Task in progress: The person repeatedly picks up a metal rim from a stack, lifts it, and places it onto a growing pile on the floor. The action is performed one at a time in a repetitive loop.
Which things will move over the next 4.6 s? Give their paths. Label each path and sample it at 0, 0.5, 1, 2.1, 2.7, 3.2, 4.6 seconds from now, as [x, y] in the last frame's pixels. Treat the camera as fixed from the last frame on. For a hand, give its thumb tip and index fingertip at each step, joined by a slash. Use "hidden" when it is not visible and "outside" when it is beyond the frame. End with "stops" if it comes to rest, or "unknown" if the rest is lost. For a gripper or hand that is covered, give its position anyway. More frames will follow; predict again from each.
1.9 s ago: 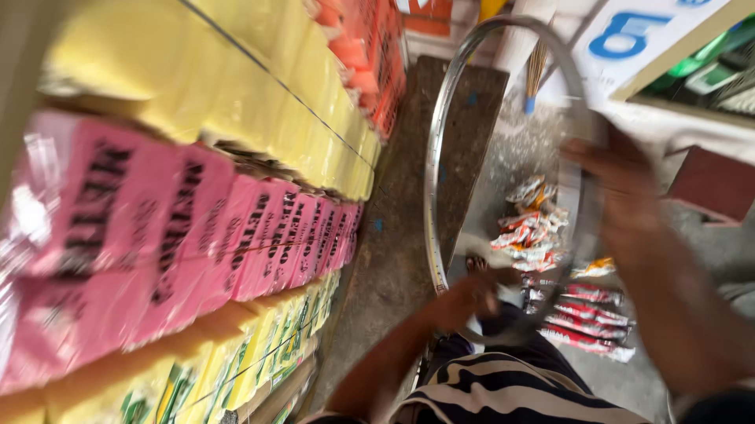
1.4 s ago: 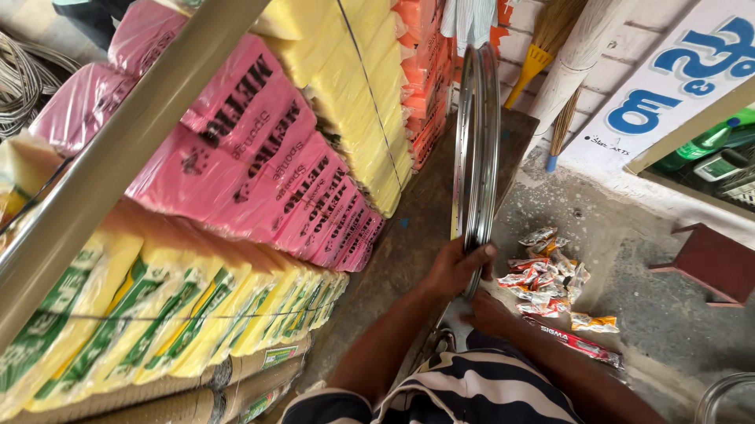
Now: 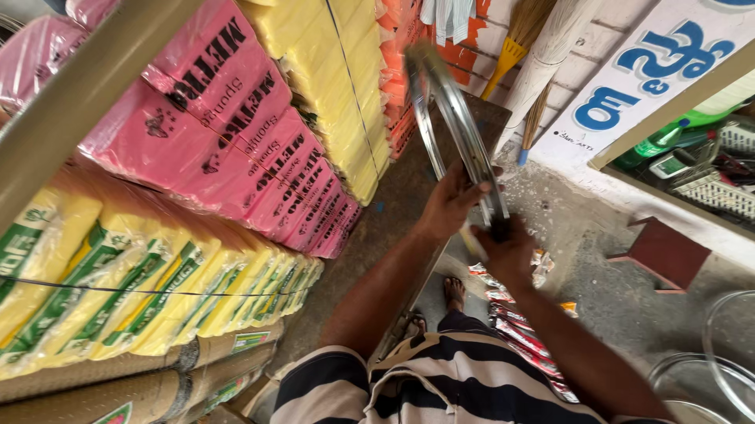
pair of chrome bicycle rims: [457, 147] [456, 148] [486, 150] [444, 223] [442, 221] [490, 220] [448, 187]
left hand: [483, 188]/[483, 164] [468, 196]/[474, 178] [450, 199]/[456, 191] [361, 189]/[353, 201] [360, 188]/[353, 199] [391, 204]/[373, 192] [467, 230]/[461, 224]
right hand: [476, 233]/[489, 230] [482, 225]/[479, 221] [503, 132]/[531, 99] [527, 240]/[529, 254] [520, 244]/[528, 261] [584, 222]/[585, 226] [434, 324]/[442, 313]

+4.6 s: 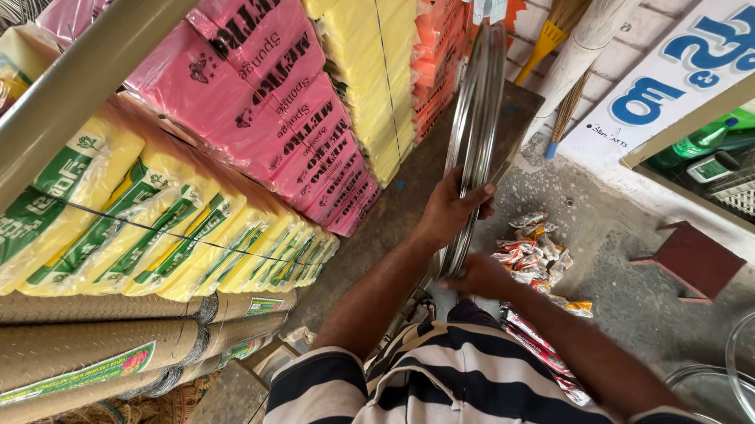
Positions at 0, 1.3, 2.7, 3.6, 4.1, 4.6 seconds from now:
pair of chrome bicycle rims: [474, 147] [478, 148] [484, 134] [492, 155] [471, 152] [485, 143]
left hand: [490, 186]/[484, 181] [492, 195]/[483, 173] [483, 181]/[491, 170] [437, 122]/[428, 111] [485, 181]/[484, 188] [488, 222]/[486, 220]
right hand: [445, 284]/[454, 276] [433, 280]/[441, 279] [447, 264]/[465, 279] [562, 203]/[598, 188] [445, 279]/[452, 276] [505, 201]/[505, 194]

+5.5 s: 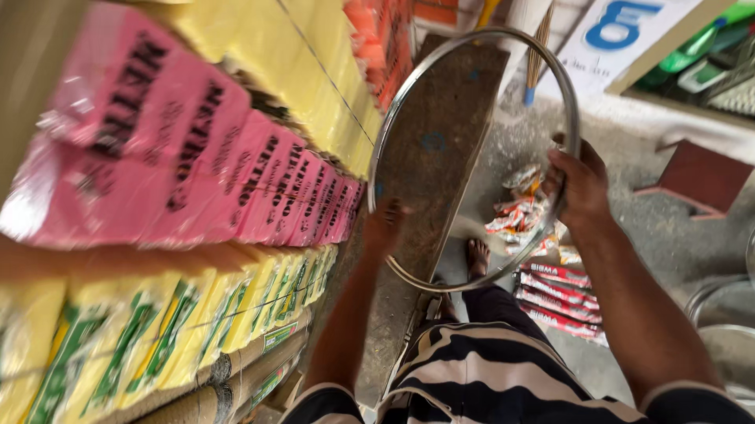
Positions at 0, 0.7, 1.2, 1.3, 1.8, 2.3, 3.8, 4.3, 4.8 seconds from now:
pair of chrome bicycle rims: [474, 159] [446, 186] [437, 186] [438, 189] [437, 187] [441, 182] [470, 143] [453, 174] [457, 172]
left hand: [406, 209]/[399, 200] [347, 167]/[342, 176] [343, 174]/[340, 186] [343, 176]/[339, 187] [344, 169]/[338, 179] [355, 152]/[349, 153] [516, 263]/[510, 258] [488, 231]/[481, 228] [490, 235]/[483, 226]
right hand: [554, 155]/[556, 139] [545, 197]/[549, 202] [530, 188]/[534, 197] [530, 191]/[534, 199] [529, 191]/[538, 198] [534, 202]/[536, 209] [498, 192]/[502, 172] [457, 299]/[471, 297] [457, 299]/[466, 292]

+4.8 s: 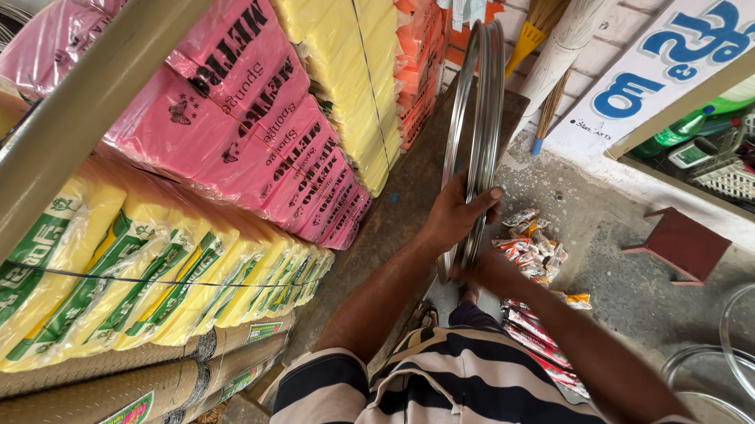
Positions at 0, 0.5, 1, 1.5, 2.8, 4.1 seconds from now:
pair of chrome bicycle rims: [474, 150] [474, 146] [474, 142] [482, 139] [476, 134] [483, 135]
left hand: [498, 190]/[492, 188] [496, 192]/[488, 186] [494, 196]/[487, 183] [498, 198]/[489, 179] [498, 199]/[487, 175] [504, 197]/[492, 173]
right hand: [453, 274]/[461, 272] [450, 277]/[462, 276] [448, 279]/[460, 273] [447, 273]/[459, 281] [466, 250]/[478, 251] [448, 272]/[453, 269]

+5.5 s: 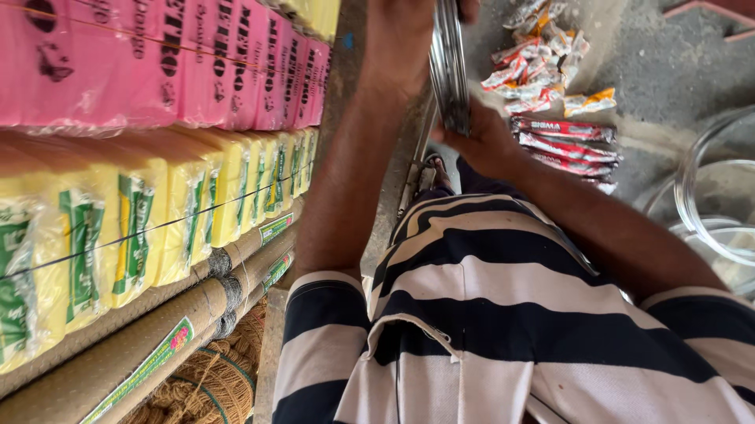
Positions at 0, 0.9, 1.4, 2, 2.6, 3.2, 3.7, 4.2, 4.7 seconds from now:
pair of chrome bicycle rims: [448, 29] outside outside outside outside outside outside [447, 59] [431, 46]
right hand: [442, 140]/[453, 122] [434, 161]/[444, 162] [435, 156]/[455, 149] [432, 145]/[446, 134] [439, 108]/[460, 111] [480, 10]/outside outside [585, 69]/[567, 83] [544, 45]/[551, 60]

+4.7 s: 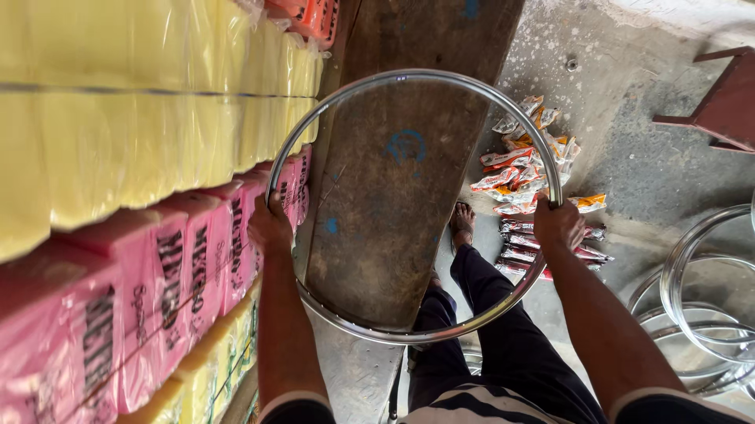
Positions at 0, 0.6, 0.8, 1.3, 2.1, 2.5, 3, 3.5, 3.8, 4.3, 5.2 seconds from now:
pair of chrome bicycle rims: [413, 205] [415, 200] [416, 202] [414, 196] [458, 211] [490, 422] outside outside outside outside [438, 407]
left hand: [275, 192]/[271, 198] [279, 193]/[274, 200] [278, 191]/[274, 195] [275, 191]/[273, 195] [382, 244]/[388, 239] outside outside outside outside outside outside
right hand: [540, 196]/[549, 208] [539, 191]/[545, 202] [538, 195]/[551, 203] [545, 188]/[548, 197] [607, 202]/[617, 213] [752, 416]/[677, 355] outside outside/[444, 414] outside outside outside/[439, 412]

